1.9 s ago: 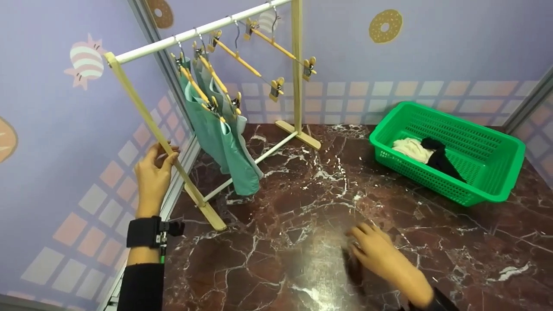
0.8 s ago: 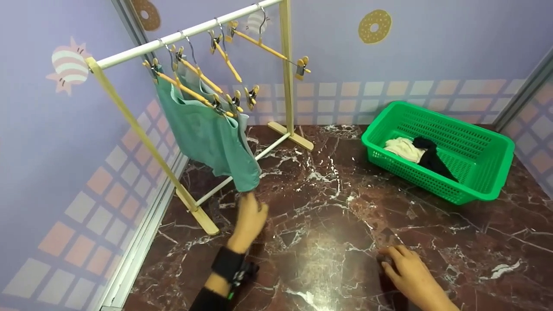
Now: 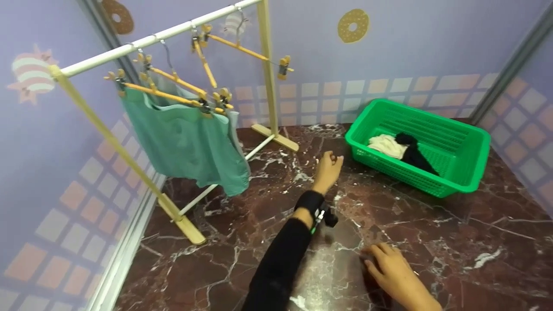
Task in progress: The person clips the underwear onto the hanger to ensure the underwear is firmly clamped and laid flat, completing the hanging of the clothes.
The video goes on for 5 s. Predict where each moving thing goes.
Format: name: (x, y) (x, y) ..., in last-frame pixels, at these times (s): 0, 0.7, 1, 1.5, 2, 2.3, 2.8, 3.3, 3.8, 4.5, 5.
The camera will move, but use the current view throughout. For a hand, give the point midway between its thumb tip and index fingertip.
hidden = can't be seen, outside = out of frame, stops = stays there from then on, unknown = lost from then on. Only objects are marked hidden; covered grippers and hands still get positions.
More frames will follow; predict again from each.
black underwear: (415, 155) (415, 155) (415, 155) (408, 147) (407, 143) (406, 141) (408, 148) (413, 147) (413, 134) (390, 193) (401, 191)
left hand: (333, 150) (350, 138) stops
right hand: (360, 254) (369, 248) (393, 199) (412, 155) unknown

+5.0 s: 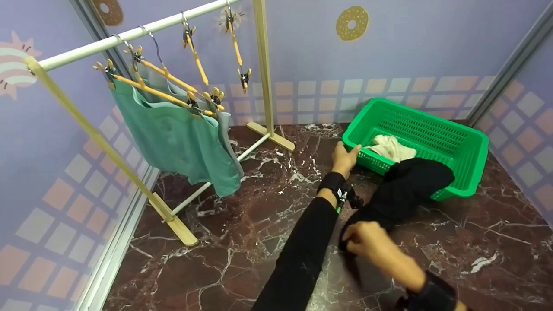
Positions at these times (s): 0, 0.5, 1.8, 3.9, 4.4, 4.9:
black underwear: (399, 194) (387, 217) (360, 232) (355, 230) stops
left hand: (347, 139) (346, 139) (310, 199) (343, 246) stops
right hand: (346, 238) (320, 243) (362, 237) (362, 187) (356, 176) (355, 169)

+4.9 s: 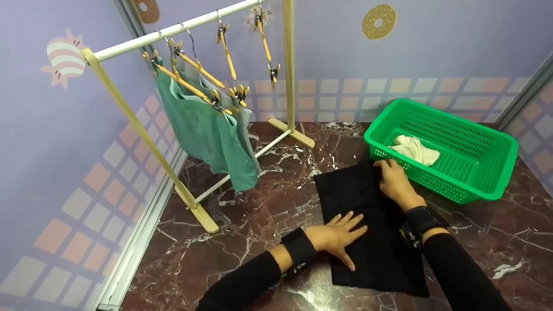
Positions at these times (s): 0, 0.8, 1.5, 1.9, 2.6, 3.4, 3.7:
black underwear: (370, 225) (365, 216) stops
left hand: (358, 244) (354, 229) (320, 206) (158, 162) (158, 150) (159, 150) unknown
right hand: (375, 168) (370, 183) (373, 186) (372, 187) (372, 188) (305, 129) unknown

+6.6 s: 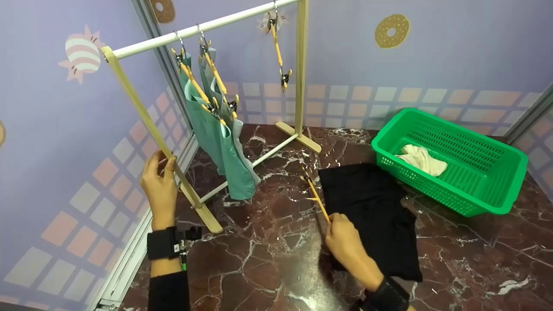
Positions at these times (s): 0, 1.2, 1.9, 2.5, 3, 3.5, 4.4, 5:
wooden clip hanger: (319, 201) (312, 206) (312, 207) (313, 210) (313, 210) (313, 211) (313, 212) (313, 208)
left hand: (169, 150) (169, 150) (169, 150) (178, 176) (284, 228) (313, 243) (318, 247) (315, 241)
right hand: (326, 218) (306, 226) (311, 217) (332, 254) (335, 248) (336, 246) (335, 237) (338, 233)

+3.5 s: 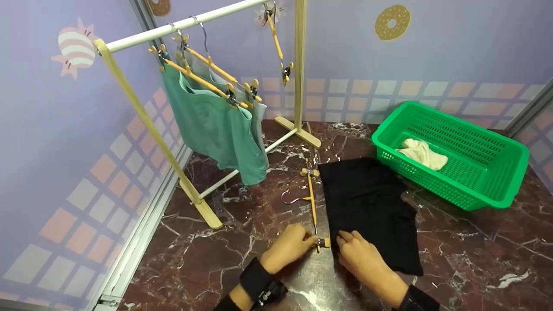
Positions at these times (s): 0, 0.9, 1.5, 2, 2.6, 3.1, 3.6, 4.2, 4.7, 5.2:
black underwear: (369, 213) (366, 212) (366, 210) (366, 208) (365, 207) (364, 206) (361, 206) (360, 217) (353, 208) (351, 221)
left hand: (313, 237) (318, 241) (315, 236) (316, 232) (317, 233) (320, 234) (314, 236) (309, 238) (299, 177) (299, 170)
right hand: (336, 241) (335, 232) (338, 227) (336, 223) (335, 225) (330, 232) (351, 238) (377, 255) (345, 213) (329, 175)

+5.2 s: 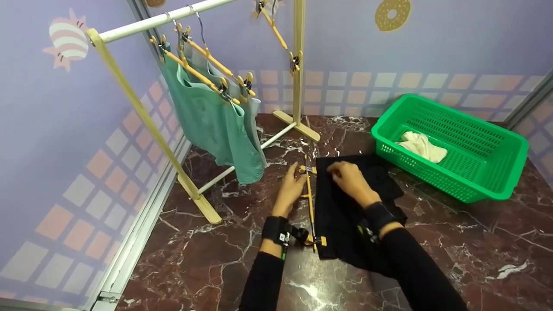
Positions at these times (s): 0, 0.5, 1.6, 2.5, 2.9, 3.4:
right hand: (329, 169) (319, 159) (322, 165) (321, 163) (319, 160) (318, 157)

